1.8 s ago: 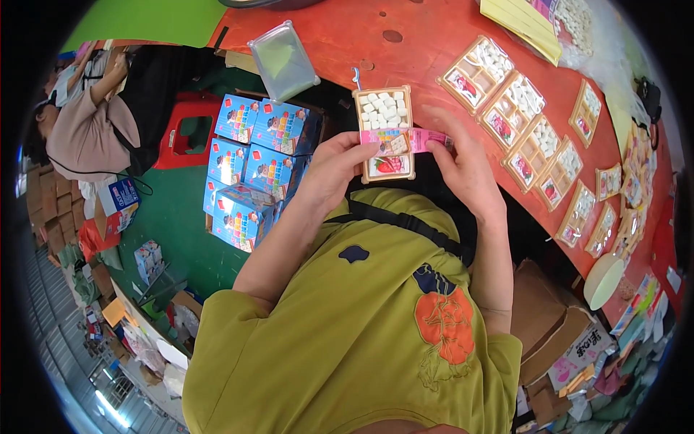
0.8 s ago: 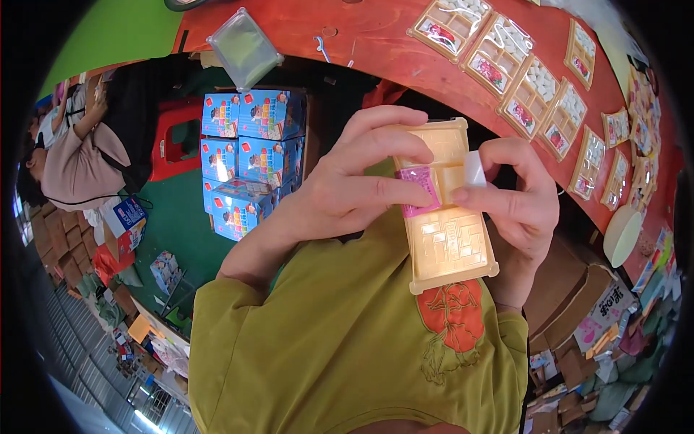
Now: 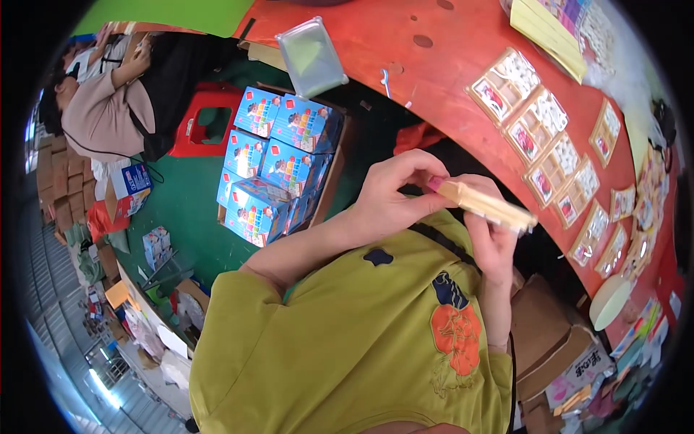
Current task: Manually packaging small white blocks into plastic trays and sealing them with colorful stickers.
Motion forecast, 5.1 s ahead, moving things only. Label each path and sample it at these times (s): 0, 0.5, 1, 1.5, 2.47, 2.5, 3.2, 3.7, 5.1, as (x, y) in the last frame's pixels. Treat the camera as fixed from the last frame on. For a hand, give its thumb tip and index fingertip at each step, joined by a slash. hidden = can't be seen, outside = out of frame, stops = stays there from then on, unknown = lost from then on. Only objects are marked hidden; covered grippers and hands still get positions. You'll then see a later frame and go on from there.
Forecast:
tan plastic tray of white blocks: (483, 204) (472, 155) (545, 144) (642, 223) hidden hidden hidden hidden hidden
pink label sticker: (438, 184) (463, 171) (537, 154) (640, 224) hidden hidden hidden hidden hidden
clear plastic lid stack: (311, 59) (315, 41) (321, 24) stops
tan plastic tray of white blocks: (504, 86) (504, 86) (504, 86) (504, 86) (509, 83) (509, 84) (468, 79) stops
yellow-backed sticker sheet: (551, 30) (551, 30) (551, 30) (551, 30) (551, 30) (551, 30) (553, 11) (543, 14) (539, 14)
left hand: (443, 204)/(442, 173) (342, 72)/(328, 60) (431, 88)/(429, 67) (449, 104)/(454, 95) (486, 93)/(497, 80) (491, 102)/(500, 85) (495, 44)/(486, 33) (505, 4)/(503, 3) (508, 6)/(511, 3)
right hand: (468, 224)/(459, 186) (477, 169)/(485, 142) (556, 157)/(560, 142) (648, 228)/(651, 228) (560, 118)/(561, 104) (553, 111)/(555, 98) (533, 47)/(533, 32) (524, 38)/(521, 32) (517, 2)/(518, 2)

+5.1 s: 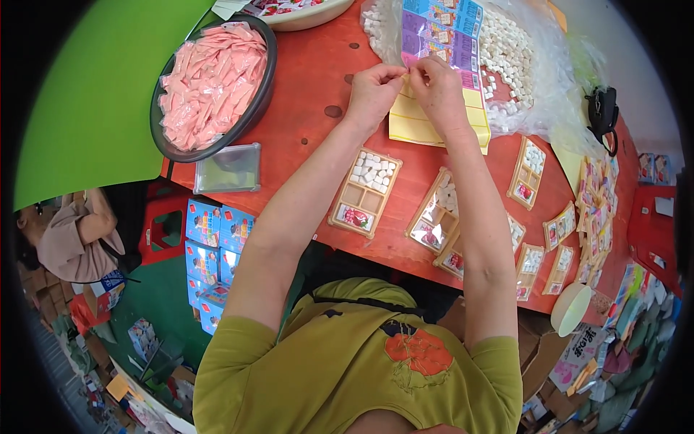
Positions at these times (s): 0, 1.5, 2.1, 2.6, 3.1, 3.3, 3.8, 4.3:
yellow-backed sticker sheet: (439, 74) (441, 65) (440, 130) stops
pink label sticker: (445, 74) (586, 151) (433, 154) (382, 169) (383, 210) (370, 188) (349, 188) (427, 239)
thin pink sticker trim strip: hidden hidden hidden hidden (446, 263) (387, 261) (361, 281) (404, 329)
left hand: (404, 78)/(408, 71) (396, 60)/(387, 58) (376, 160)/(395, 151) (333, 177)/(350, 170) (337, 208)/(351, 203) (320, 204)/(337, 197) (318, 191)/(336, 182) (380, 246)/(400, 237)
right hand: (413, 72)/(415, 69) (598, 178)/(600, 168) (460, 208)/(499, 195) (495, 213)/(489, 202) (489, 228)/(484, 214) (476, 279)/(475, 265) (441, 309)/(440, 307) (398, 300)/(405, 278)

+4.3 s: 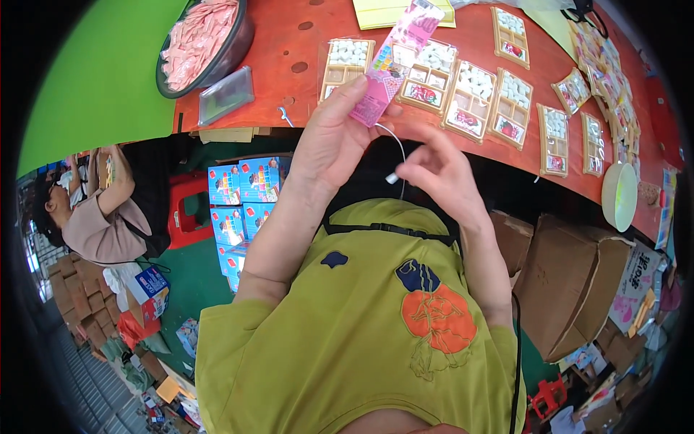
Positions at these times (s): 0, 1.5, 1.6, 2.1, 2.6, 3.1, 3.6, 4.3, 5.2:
tan plastic tray of white blocks: (345, 68) (345, 68) (345, 68) (345, 68) (345, 68) (345, 68) (360, 74) (359, 77) (353, 77)
pink label sticker: (398, 60) (342, 65) (347, 66) (428, 136) (366, 133) (351, 157) (358, 182) (385, 138) (348, 78)
thin pink sticker trim strip: (398, 146) (505, 190) (518, 163) (513, 175) stops
left hand: (353, 79)/(377, 77) (313, 92)/(326, 83) (314, 93)/(326, 85) (382, 137)/(390, 138) (348, 147)/(349, 130) (295, 99)/(300, 91) (379, 112)/(355, 78) (375, 113)/(355, 86) (331, 69)/(324, 77)
right hand: (407, 167)/(409, 141) (523, 168)/(514, 166) (522, 176)/(514, 170) (500, 190)/(490, 184) (409, 135)/(415, 116) (411, 140)/(409, 138) (408, 166)/(407, 165) (441, 124)/(441, 117) (402, 80)/(385, 71)

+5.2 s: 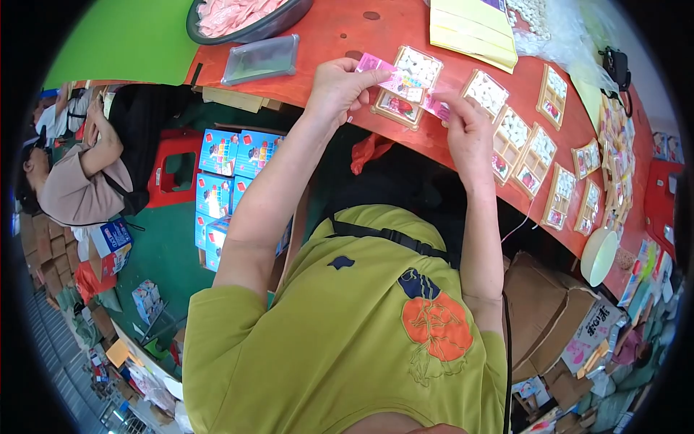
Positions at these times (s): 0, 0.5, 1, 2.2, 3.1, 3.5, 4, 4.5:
tan plastic tray of white blocks: (408, 86) (408, 88) (373, 131) (417, 145) (423, 153) (415, 164) (427, 255) (436, 258)
pink label sticker: (403, 86) (403, 87) (369, 137) (421, 156) (425, 165) (422, 182) (421, 231) (441, 250)
left hand: (389, 71)/(377, 75) (387, 77)/(374, 81) (346, 135)/(342, 138) (378, 145)/(397, 144) (388, 161)/(384, 148) (407, 186)/(417, 169) (409, 235)/(430, 233) (422, 250)/(443, 238)
right hand: (455, 106)/(442, 92) (443, 111)/(428, 92) (417, 144)/(397, 132) (444, 159)/(434, 141) (440, 165)/(436, 152) (437, 184)/(436, 170) (474, 245)/(464, 236) (458, 249)/(451, 237)

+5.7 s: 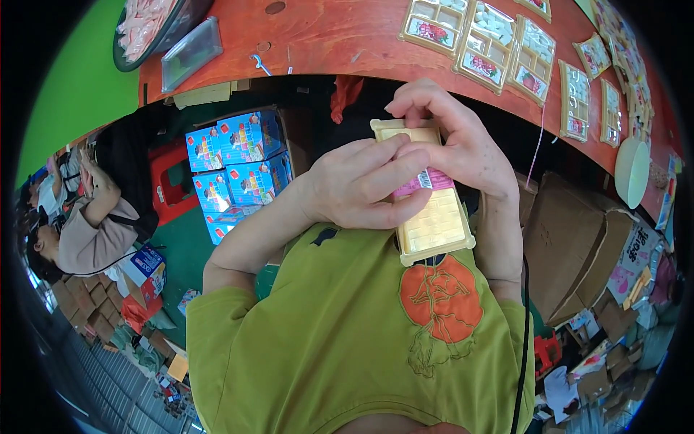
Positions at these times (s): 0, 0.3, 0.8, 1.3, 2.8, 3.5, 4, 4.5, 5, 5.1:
tan plastic tray of white blocks: (423, 192) (426, 161) (455, 35) (626, 79) hidden hidden hidden hidden hidden hidden
pink label sticker: (423, 180) (430, 140) (460, 57) hidden hidden hidden hidden hidden hidden hidden
left hand: (404, 194)/(419, 188) (404, 163)/(418, 149) (460, 70)/(437, 15) (386, 49)/(383, 31) outside outside outside outside outside outside
right hand: (410, 144)/(397, 105) (481, 120)/(482, 128) (502, 77)/(496, 65) (643, 83)/(636, 84) outside outside outside outside outside outside

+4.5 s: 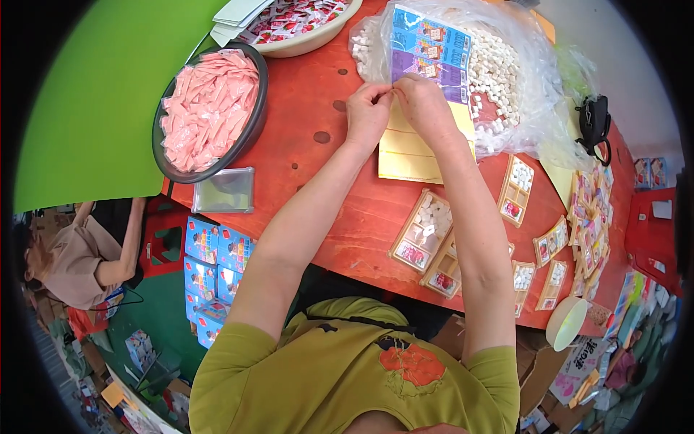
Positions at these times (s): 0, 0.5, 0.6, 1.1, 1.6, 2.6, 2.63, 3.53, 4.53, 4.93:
yellow-backed sticker sheet: (428, 94) (429, 94) (428, 94) (430, 94) (423, 94) (405, 79) (409, 94) stops
purple label sticker: (433, 86) (433, 86) (433, 85) (434, 87) (419, 77) (578, 191) (575, 202) (411, 245) (345, 268) (370, 286)
tan plastic tray of white blocks: (422, 230) (422, 230) (422, 230) (422, 230) (422, 230) (422, 230) (422, 230) (422, 230) (365, 267) (360, 284)
left hand: (390, 93)/(392, 88) (395, 91)/(394, 89) (395, 89)/(392, 87) (390, 90)/(393, 88) (390, 87)/(389, 85) (374, 72)/(356, 64) (390, 90)/(378, 81) (379, 224)/(387, 222) (294, 236)/(313, 233) (342, 253)/(357, 250)
right hand: (400, 91)/(399, 89) (404, 88)/(404, 83) (406, 85)/(406, 82) (405, 87)/(408, 85) (428, 72)/(421, 70) (591, 221)/(591, 207) (581, 226)/(582, 214) (455, 249)/(471, 226) (371, 246)/(393, 230) (445, 264)/(444, 231)

